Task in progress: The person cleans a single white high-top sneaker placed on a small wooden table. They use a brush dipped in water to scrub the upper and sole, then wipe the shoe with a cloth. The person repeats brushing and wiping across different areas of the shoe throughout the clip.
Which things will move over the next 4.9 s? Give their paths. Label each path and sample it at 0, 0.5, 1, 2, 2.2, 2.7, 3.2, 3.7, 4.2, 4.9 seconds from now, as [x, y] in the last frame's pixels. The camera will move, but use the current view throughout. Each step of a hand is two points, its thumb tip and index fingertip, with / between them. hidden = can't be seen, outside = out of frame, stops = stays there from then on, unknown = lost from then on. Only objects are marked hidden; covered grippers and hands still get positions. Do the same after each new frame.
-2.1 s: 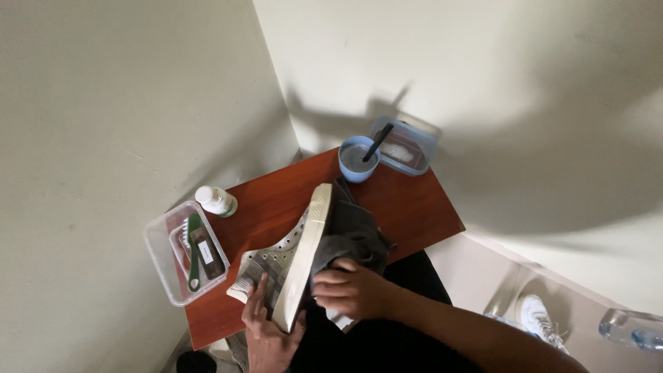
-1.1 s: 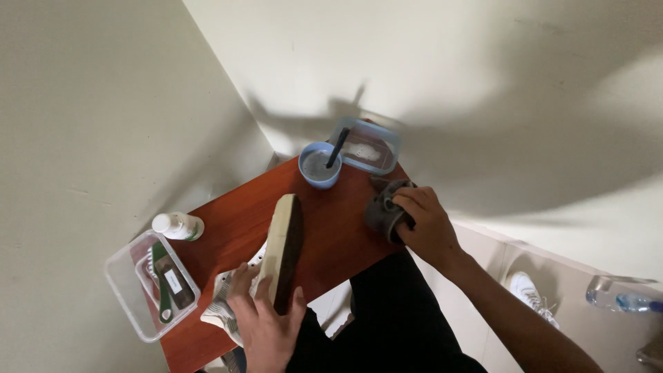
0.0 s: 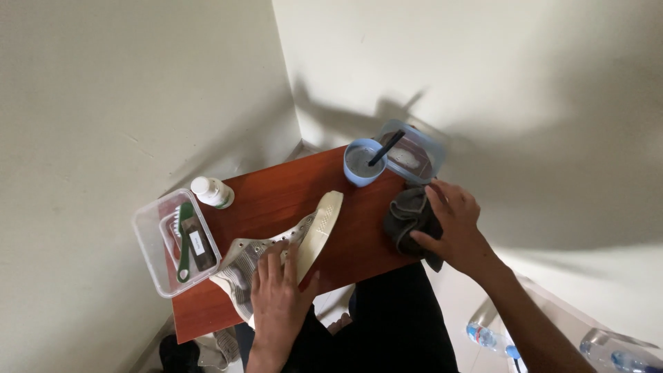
white striped high-top sneaker: [276, 259] [275, 269] [276, 269] [276, 269] [276, 269] [278, 261] [280, 258] [281, 273] stops
dark grey cloth: [412, 223] [430, 228] stops
black toothbrush: [386, 148] [378, 160] [411, 157] [417, 165] [432, 147] [423, 152] [438, 156] [376, 225] [369, 227] [363, 241]
left hand: [316, 273]/[293, 244] [358, 245]/[345, 216] [373, 209]/[366, 181] [379, 212]/[372, 179] [371, 218]/[362, 184] [347, 235]/[334, 200] [328, 257]/[313, 234] [330, 274]/[320, 247] [337, 281]/[324, 254] [339, 287]/[330, 256]
right hand: [413, 234]/[428, 192] [395, 155]/[388, 156] [423, 160]/[436, 170] [438, 174]/[424, 162] [451, 158]/[441, 150] [441, 159]/[433, 156] [446, 172]/[440, 185] [380, 222]/[406, 227] [367, 221]/[400, 224] [358, 231]/[393, 232]

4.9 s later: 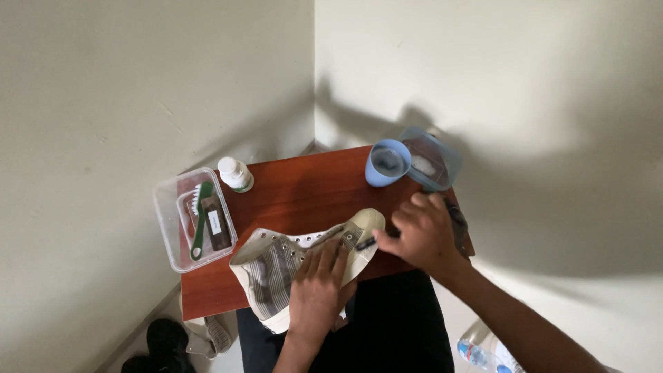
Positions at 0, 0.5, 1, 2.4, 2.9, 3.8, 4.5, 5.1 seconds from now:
black toothbrush: [379, 237] [381, 237] [385, 235] [391, 210] [393, 217] [377, 236] [376, 240] [381, 223]
left hand: [349, 281]/[345, 249] [355, 271]/[344, 241] [352, 267]/[341, 238] [353, 274]/[336, 241] [356, 281]/[342, 246] [351, 268]/[338, 239] stops
right hand: [375, 228]/[408, 232] [377, 229]/[407, 235] [383, 224]/[410, 234] [385, 200]/[410, 212] [385, 206]/[412, 217] [371, 225]/[401, 237] [369, 227]/[398, 241] [387, 207]/[408, 225]

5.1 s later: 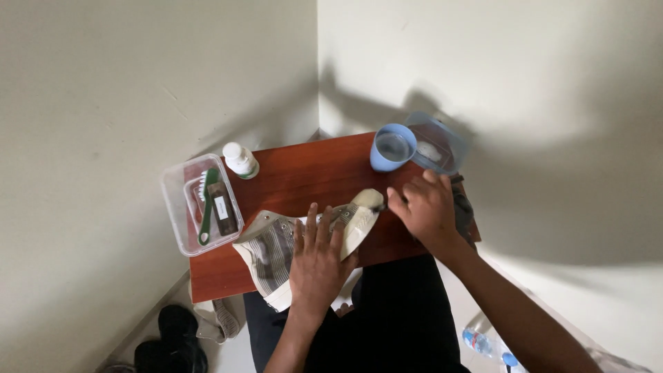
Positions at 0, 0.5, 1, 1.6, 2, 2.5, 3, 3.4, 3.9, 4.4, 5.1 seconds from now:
black toothbrush: [385, 206] [377, 214] [372, 222] [377, 224] [380, 221] [375, 226] [373, 233] [394, 213] [390, 214] [391, 211] [391, 208]
left hand: [355, 252]/[341, 223] [360, 260]/[346, 228] [360, 260]/[344, 227] [358, 253]/[344, 220] [357, 252]/[342, 222] [356, 251]/[343, 222] [363, 262]/[350, 232] [363, 264]/[350, 231] [359, 252]/[345, 224] [356, 251]/[342, 224] [357, 246]/[344, 223]
right hand: [392, 190]/[413, 207] [384, 195]/[404, 209] [381, 202]/[397, 212] [385, 201]/[403, 220] [388, 203]/[402, 221] [383, 204]/[398, 222] [379, 209]/[399, 226] [398, 195]/[411, 215] [399, 195]/[409, 214] [400, 193]/[411, 211] [400, 189]/[411, 206]

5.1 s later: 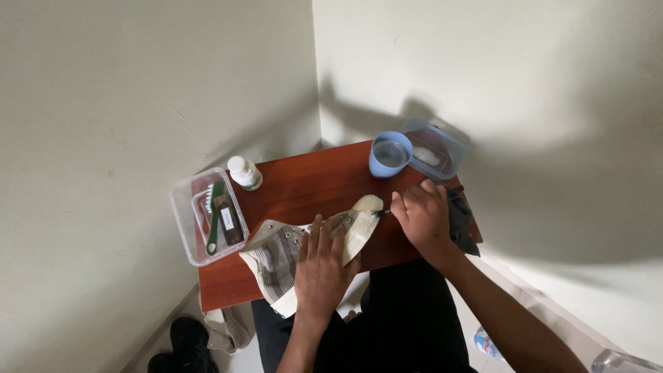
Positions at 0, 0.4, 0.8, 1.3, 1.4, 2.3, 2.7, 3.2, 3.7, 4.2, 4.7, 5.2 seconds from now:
black toothbrush: [388, 212] [371, 232] [377, 221] [389, 215] [381, 226] [390, 225] [381, 229] [398, 208] [383, 214] [371, 232] stops
left hand: [356, 251]/[343, 229] [355, 253]/[340, 229] [359, 255]/[345, 229] [354, 261]/[339, 231] [354, 261]/[338, 231] [356, 257]/[340, 232] [355, 257]/[339, 232] [357, 257]/[341, 230] [358, 261]/[343, 233] [358, 267]/[345, 236] [360, 262]/[343, 231] [354, 255]/[339, 227]
right hand: [397, 194]/[408, 210] [375, 211]/[391, 226] [388, 202]/[400, 220] [393, 203]/[403, 222] [388, 209]/[400, 229] [396, 205]/[407, 228] [390, 210]/[399, 231] [401, 192]/[412, 215] [388, 197]/[401, 219] [377, 209]/[393, 227] stops

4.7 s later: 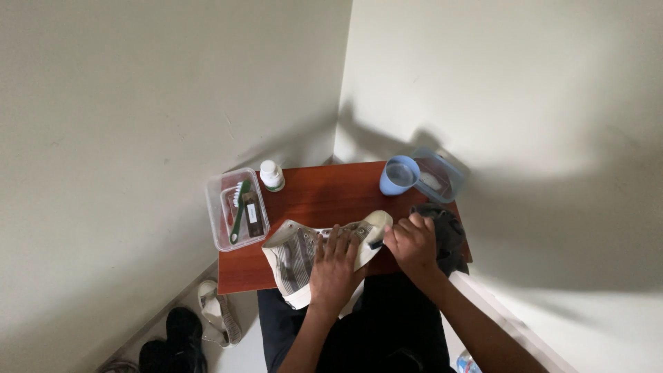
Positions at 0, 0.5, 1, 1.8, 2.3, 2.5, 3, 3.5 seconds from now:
black toothbrush: [381, 242] [380, 241] [385, 238] [388, 228] [384, 225] [376, 238] [384, 235] [382, 230]
right hand: [390, 224]/[399, 241] [386, 223]/[398, 242] [391, 221]/[403, 240] [397, 214]/[404, 229] [392, 209]/[401, 224] [383, 218]/[394, 234] [393, 218]/[402, 235] [392, 213]/[401, 228]

